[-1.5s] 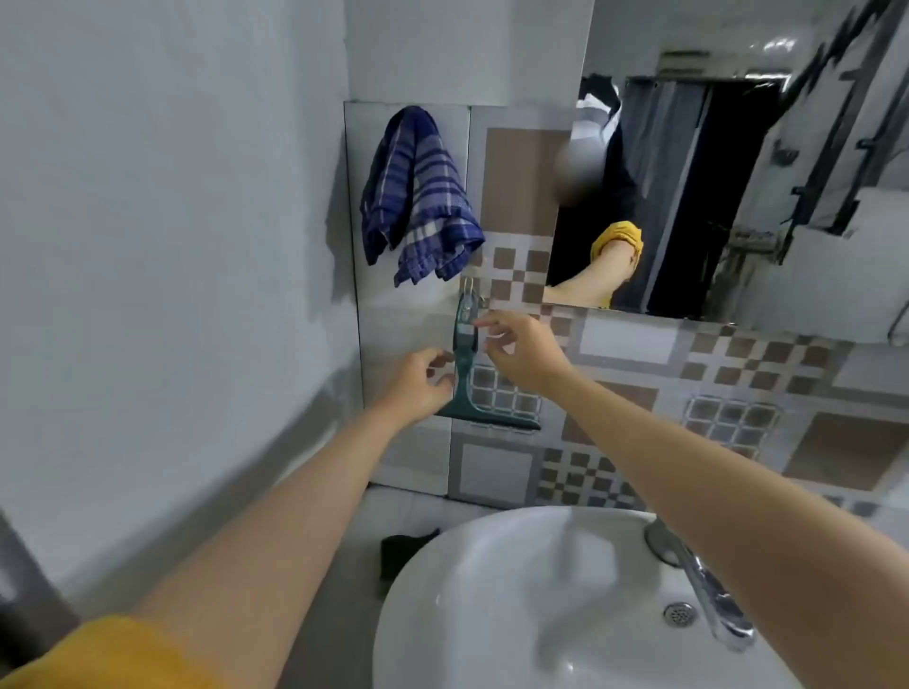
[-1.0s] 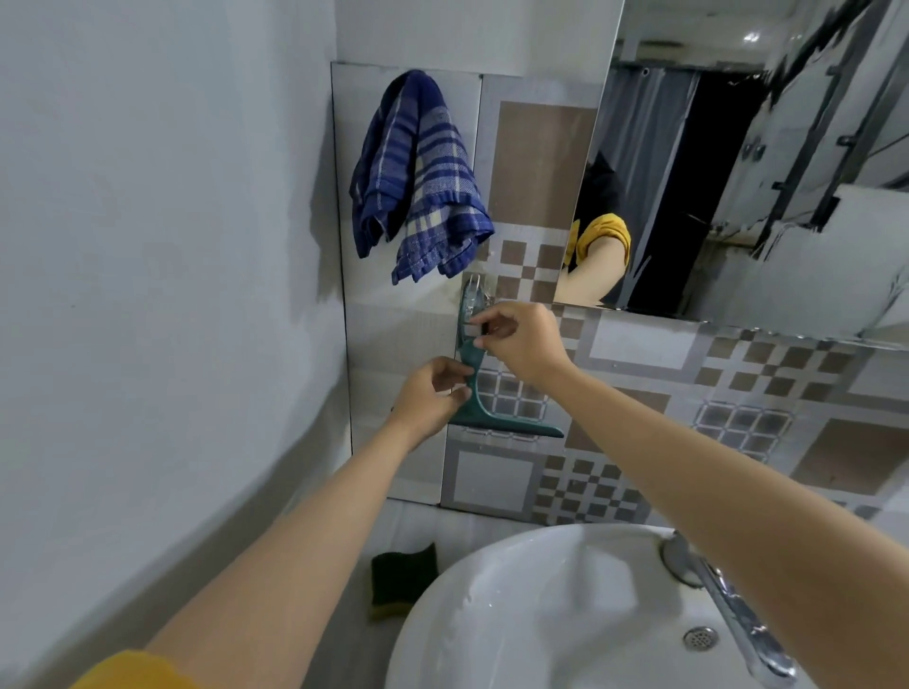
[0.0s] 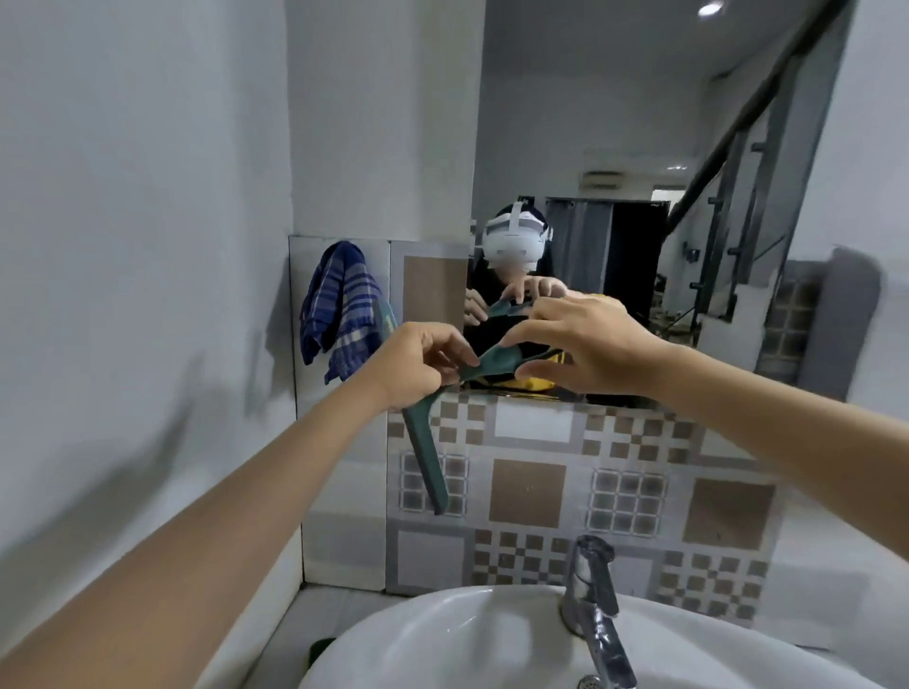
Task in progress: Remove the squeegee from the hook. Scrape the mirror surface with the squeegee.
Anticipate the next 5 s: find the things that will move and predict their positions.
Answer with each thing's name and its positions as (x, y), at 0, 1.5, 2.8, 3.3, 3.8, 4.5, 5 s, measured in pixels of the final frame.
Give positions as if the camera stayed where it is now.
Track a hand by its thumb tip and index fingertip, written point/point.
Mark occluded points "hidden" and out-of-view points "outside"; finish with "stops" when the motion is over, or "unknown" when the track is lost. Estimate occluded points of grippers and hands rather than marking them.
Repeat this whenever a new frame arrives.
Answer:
teal squeegee: (443, 378) outside outside (822, 21) (704, 64) (546, 104) (630, 109)
left hand: (442, 380)/(478, 367) (477, 248)/(479, 169) (468, 250)/(473, 167) (465, 244)/(471, 171) (469, 248)/(472, 173) (473, 249)/(476, 170) (480, 269)/(476, 172)
right hand: (516, 372)/(504, 343) outside outside (819, 69)/(831, 63) (668, 93)/(685, 102) (529, 155)/(549, 142) (675, 152)/(677, 121)

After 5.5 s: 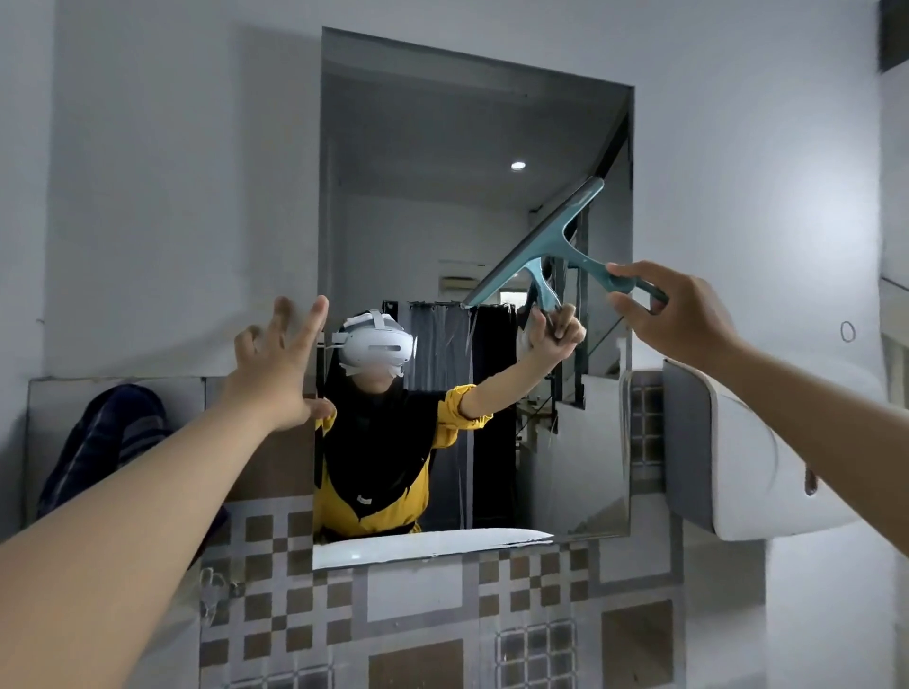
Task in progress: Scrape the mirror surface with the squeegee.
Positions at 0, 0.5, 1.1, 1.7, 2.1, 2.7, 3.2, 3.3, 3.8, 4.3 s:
teal squeegee: (567, 251) (621, 295) (538, 317) (352, 325) (396, 316) (518, 323) (610, 349) (610, 361) (580, 375) (376, 392)
left hand: (334, 404)/(319, 295) (333, 405)/(318, 293) (335, 401)/(318, 306) (327, 481)/(309, 373) (327, 483)/(311, 378) (329, 485)/(309, 377) (330, 489)/(312, 378) (331, 487)/(313, 377) (325, 508)/(314, 419) (325, 515)/(311, 421)
right hand: (615, 292)/(611, 270) (624, 337)/(630, 328) (514, 333)/(534, 338) (335, 387)/(359, 365) (430, 369)/(437, 337) (561, 371)/(557, 341) (637, 403)/(643, 382) (626, 417)/(636, 398) (573, 410)/(591, 404) (345, 443)/(376, 428)

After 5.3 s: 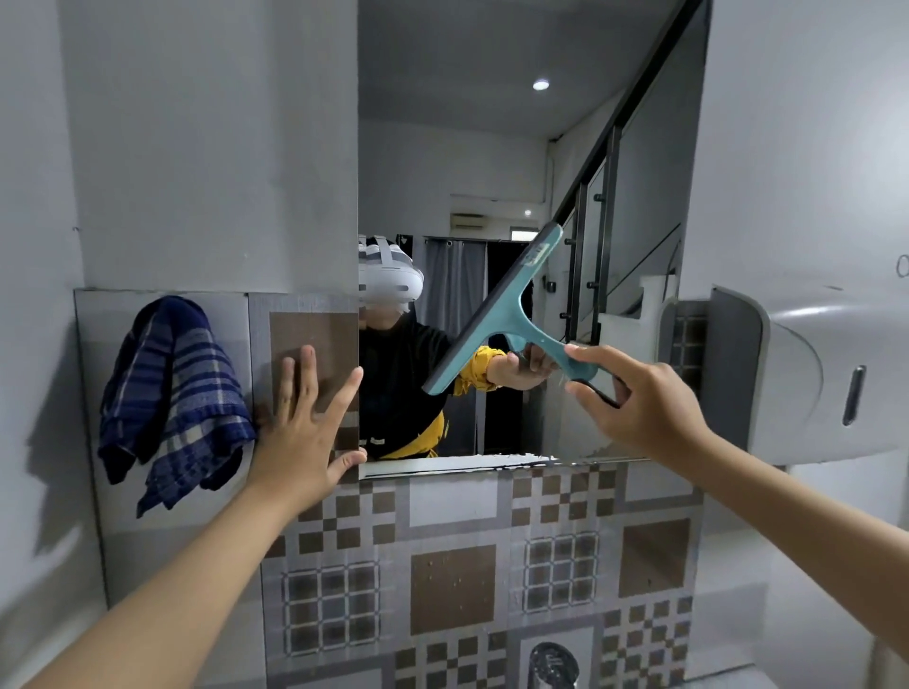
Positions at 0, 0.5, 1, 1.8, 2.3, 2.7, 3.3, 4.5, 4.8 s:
teal squeegee: (525, 331) (619, 351) (626, 375) (506, 400) (450, 404) (494, 401) (600, 415) (590, 471) (563, 480)
left hand: (364, 453)/(351, 366) (363, 455)/(349, 367) (363, 455)/(349, 367) (368, 474)/(354, 400) (362, 476)/(350, 408) (360, 473)/(348, 414) stops
right hand: (571, 392)/(570, 351) (661, 414)/(662, 379) (635, 443)/(646, 422) (461, 431)/(486, 428) (436, 487)/(456, 458) (526, 473)/(530, 434) (635, 479)/(637, 446) (572, 510)/(588, 508) (540, 507)/(555, 507)

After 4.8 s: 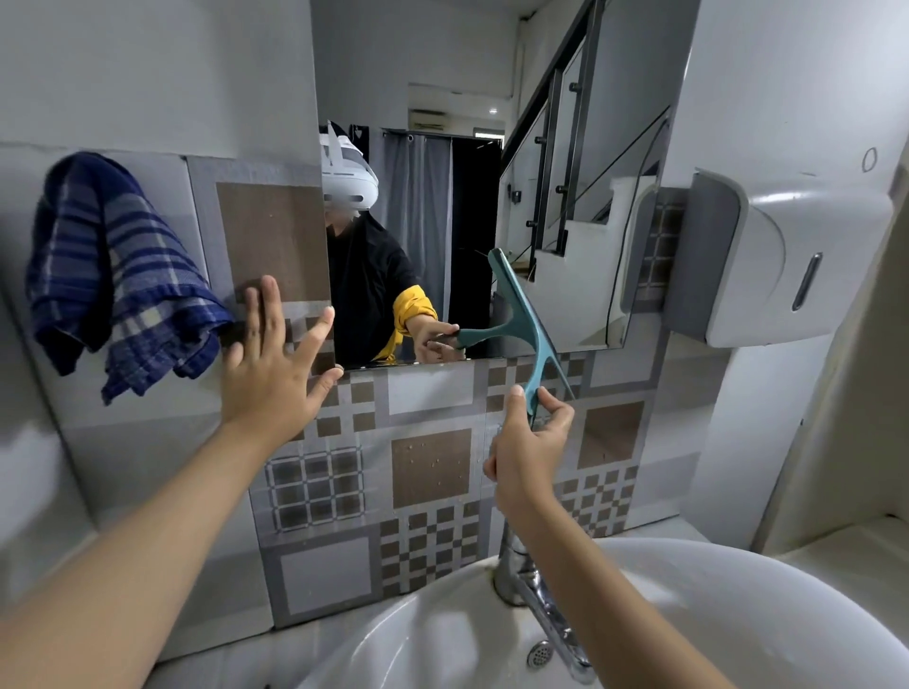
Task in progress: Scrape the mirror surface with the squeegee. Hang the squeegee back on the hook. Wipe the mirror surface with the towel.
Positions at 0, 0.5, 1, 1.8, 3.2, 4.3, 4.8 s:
teal squeegee: (540, 362) (446, 387) (436, 411) (436, 422) (220, 509) (264, 497) (264, 497)
blue plaid towel: (121, 273) (121, 273) (121, 273) (121, 273) (121, 273) (104, 269) (139, 279)
left hand: (337, 362)/(321, 305) (310, 388)/(305, 306) (300, 386)/(301, 305) (333, 391)/(308, 312) (218, 470)/(206, 424) (113, 294)/(114, 290) (11, 238)/(68, 219)
right hand: (518, 387)/(532, 387) (410, 442)/(427, 437) (410, 477)/(427, 464) (426, 485)/(442, 468) (224, 392)/(241, 338) (90, 200)/(125, 172) (55, 156)/(26, 110)

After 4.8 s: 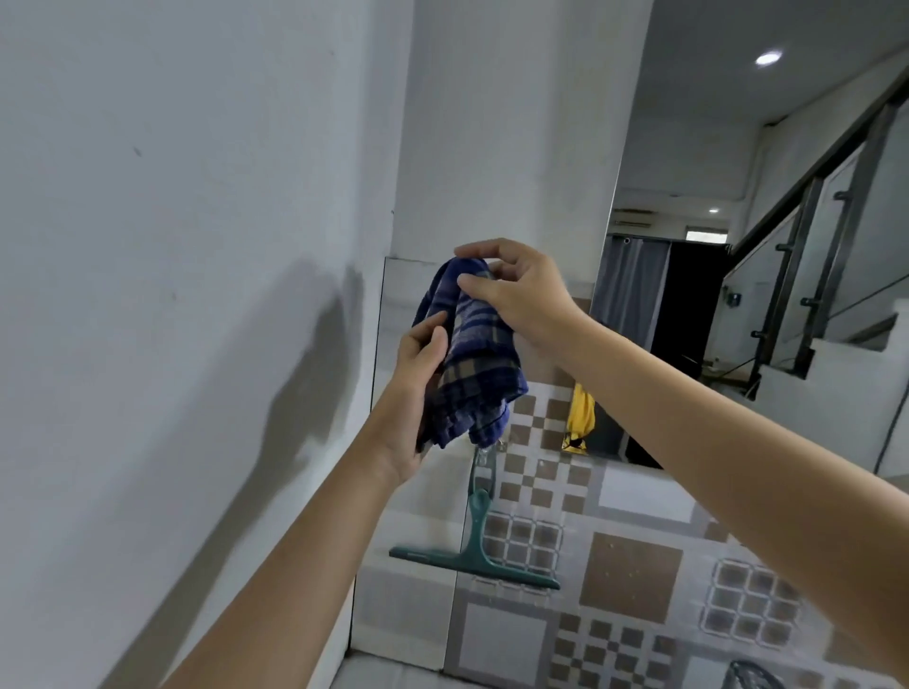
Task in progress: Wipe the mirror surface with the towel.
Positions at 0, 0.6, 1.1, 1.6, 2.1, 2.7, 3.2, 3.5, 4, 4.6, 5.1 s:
blue plaid towel: (472, 355) (595, 446) (729, 497) (897, 512) outside outside outside outside (711, 27) outside outside
left hand: (442, 328)/(457, 316) (569, 414)/(578, 370) (711, 410)/(759, 372) outside outside (671, 278)/(656, 172) (645, 303)/(654, 176) (652, 294)/(644, 180) (659, 284)/(652, 172) (673, 282)/(661, 166) (659, 283)/(665, 168)
right hand: (461, 280)/(456, 255) (650, 417)/(634, 358) (872, 507)/(856, 421) outside outside outside outside outside (664, 6)/outside outside outside

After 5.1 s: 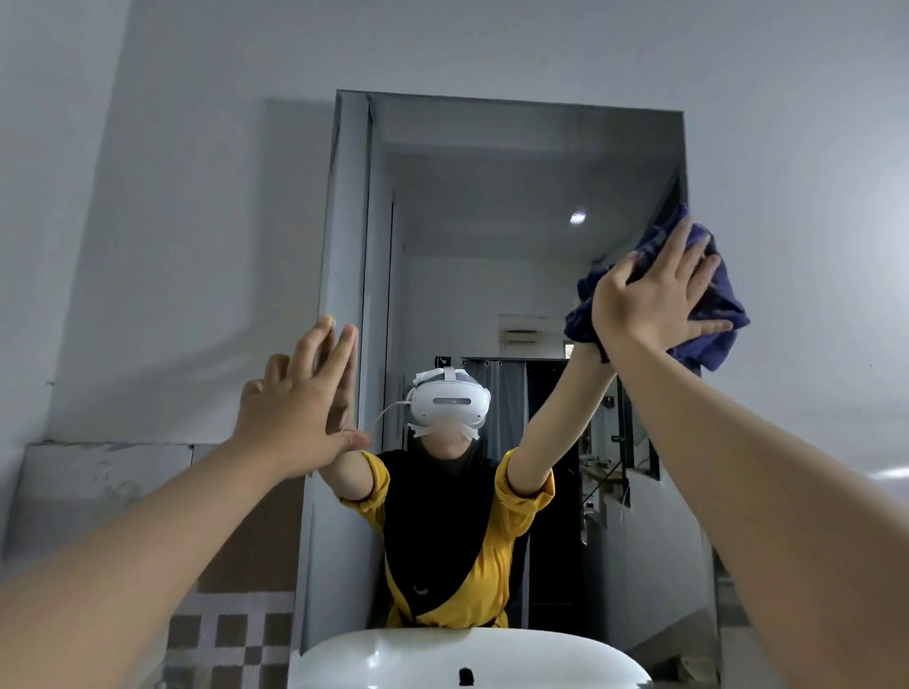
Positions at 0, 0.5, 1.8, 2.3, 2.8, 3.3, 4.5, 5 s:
blue plaid towel: (662, 294) (523, 290) (542, 329) (648, 362) (479, 355) (374, 394) (633, 458) (462, 449)
left hand: (382, 437)/(354, 318) (340, 450)/(331, 356) (326, 444)/(317, 376) (324, 443)/(316, 380) (317, 511)/(317, 449) (316, 513)/(296, 459) (316, 514)/(303, 455) (310, 525)/(307, 462)
right hand: (641, 262)/(691, 221) (485, 268)/(524, 214) (494, 325)/(491, 265) (609, 346)/(641, 289) (426, 342)/(448, 281) (328, 419)/(303, 358) (586, 442)/(616, 384) (411, 434)/(436, 373)

